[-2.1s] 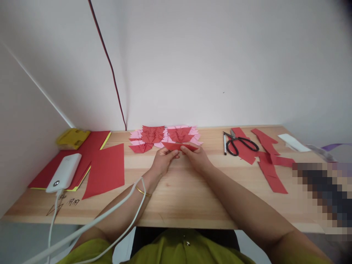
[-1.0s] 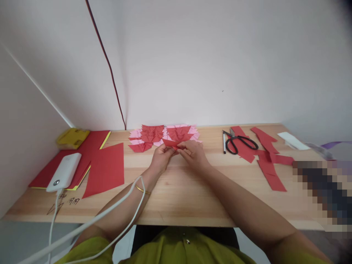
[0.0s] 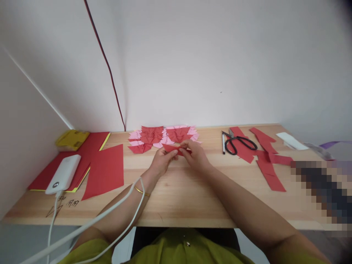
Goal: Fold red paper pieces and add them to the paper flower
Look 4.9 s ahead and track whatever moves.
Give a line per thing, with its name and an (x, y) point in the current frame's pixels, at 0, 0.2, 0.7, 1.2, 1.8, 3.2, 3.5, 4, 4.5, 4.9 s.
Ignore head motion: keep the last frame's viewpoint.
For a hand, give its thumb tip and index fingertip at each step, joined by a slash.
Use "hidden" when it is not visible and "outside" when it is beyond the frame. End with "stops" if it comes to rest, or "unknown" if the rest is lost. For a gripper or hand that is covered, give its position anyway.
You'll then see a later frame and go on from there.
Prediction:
small folded red paper piece: (175, 149) (175, 150) (175, 151) (174, 149) (174, 153) (175, 155) (178, 160) (180, 160) stops
left hand: (177, 152)/(177, 149) (176, 151)/(176, 151) (177, 151)/(177, 151) (177, 151)/(177, 150) (174, 150)/(172, 150) (170, 146)/(168, 142) (174, 152)/(178, 152) (177, 159)/(180, 159) (176, 160)/(182, 159) (173, 161)/(184, 159)
right hand: (181, 149)/(180, 147) (180, 151)/(179, 149) (179, 151)/(177, 151) (180, 150)/(179, 154) (180, 151)/(179, 155) (181, 153)/(183, 158) (183, 156)/(184, 159) (183, 155)/(182, 156) (184, 159)/(181, 159) (188, 161)/(181, 159)

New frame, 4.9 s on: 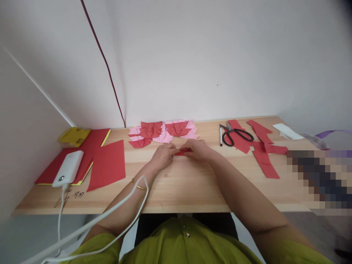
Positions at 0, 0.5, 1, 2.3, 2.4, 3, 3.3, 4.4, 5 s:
small folded red paper piece: (180, 153) (181, 152) (179, 152) (177, 152) (178, 152) (180, 153) (178, 152) (175, 144) (173, 145)
left hand: (173, 154)/(182, 152) (171, 157)/(180, 159) (171, 157)/(178, 159) (170, 158)/(174, 160) (170, 158)/(175, 160) (176, 152)/(173, 157) (175, 153)/(173, 154) (171, 146)/(168, 139) (176, 149)/(175, 144)
right hand: (186, 153)/(180, 152) (187, 153)/(181, 153) (181, 153)/(181, 151) (182, 153)/(182, 151) (179, 153)/(182, 150) (187, 153)/(183, 151) (184, 154)/(183, 151) (183, 144)/(182, 145) (179, 145)/(178, 145)

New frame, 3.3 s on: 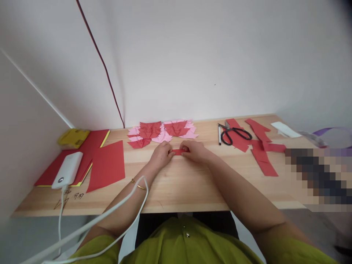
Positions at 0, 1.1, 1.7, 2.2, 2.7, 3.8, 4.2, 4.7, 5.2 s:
small folded red paper piece: (178, 152) (174, 143) (172, 144) (174, 149) (174, 146) (173, 146) stops
left hand: (174, 152)/(172, 154) (170, 145)/(168, 139) (175, 148)/(174, 143) (172, 147)/(171, 139) (174, 147)/(170, 143) (177, 149)/(175, 148) (176, 148)/(174, 149) (176, 148)/(173, 148) (171, 144)/(167, 145)
right hand: (183, 153)/(182, 151) (182, 144)/(181, 145) (178, 145)/(178, 145) (180, 142)/(177, 138) (177, 145)/(178, 149) (179, 148)/(178, 150) stops

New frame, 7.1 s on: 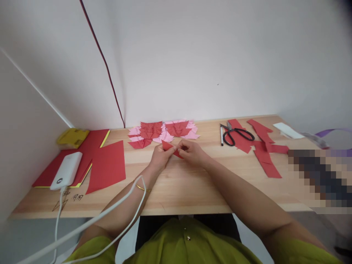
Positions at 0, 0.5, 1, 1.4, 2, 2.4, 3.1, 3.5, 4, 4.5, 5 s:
left hand: (176, 147)/(174, 147) (165, 139)/(164, 137) (177, 149)/(173, 150) (172, 142)/(173, 150) (176, 149)/(173, 150) (176, 150)/(175, 151) (168, 141)/(165, 147) (175, 147)/(173, 148) (174, 145)/(172, 148) (176, 148)/(176, 148) (176, 147)/(175, 149)

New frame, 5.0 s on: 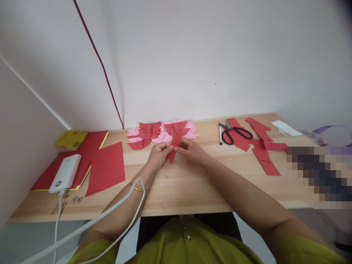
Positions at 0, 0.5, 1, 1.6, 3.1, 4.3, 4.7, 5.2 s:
right hand: (176, 149)/(177, 148) (177, 146)/(178, 149) (179, 142)/(178, 149) (176, 146)/(177, 149) (181, 140)/(181, 147) (180, 144)/(183, 149) (179, 145)/(182, 149) (179, 147)/(181, 150)

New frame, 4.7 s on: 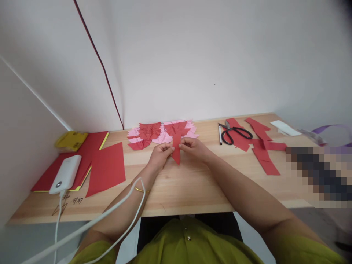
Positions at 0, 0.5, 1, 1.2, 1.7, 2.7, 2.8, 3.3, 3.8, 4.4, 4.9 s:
small folded red paper piece: (177, 149) (176, 150) (176, 152) (175, 152) (175, 151) (176, 151) (176, 151) (179, 155) (178, 157) (180, 159) (182, 159)
left hand: (175, 148)/(173, 150) (175, 148)/(173, 150) (176, 148)/(174, 150) (176, 149)/(175, 151) (176, 148)/(175, 150) (175, 149)/(172, 153) (175, 148)/(172, 153) (175, 150)/(176, 150) (176, 155)/(179, 155) (176, 158)/(180, 160) (176, 159)/(179, 159)
right hand: (179, 146)/(182, 149) (179, 148)/(181, 150) (179, 148)/(184, 151) (178, 149)/(182, 152) (178, 150)/(182, 154) (179, 150)/(182, 154) (179, 149)/(181, 153) (181, 152)/(183, 155) (179, 155)/(181, 156) (183, 155)/(182, 156) (188, 155)/(187, 156)

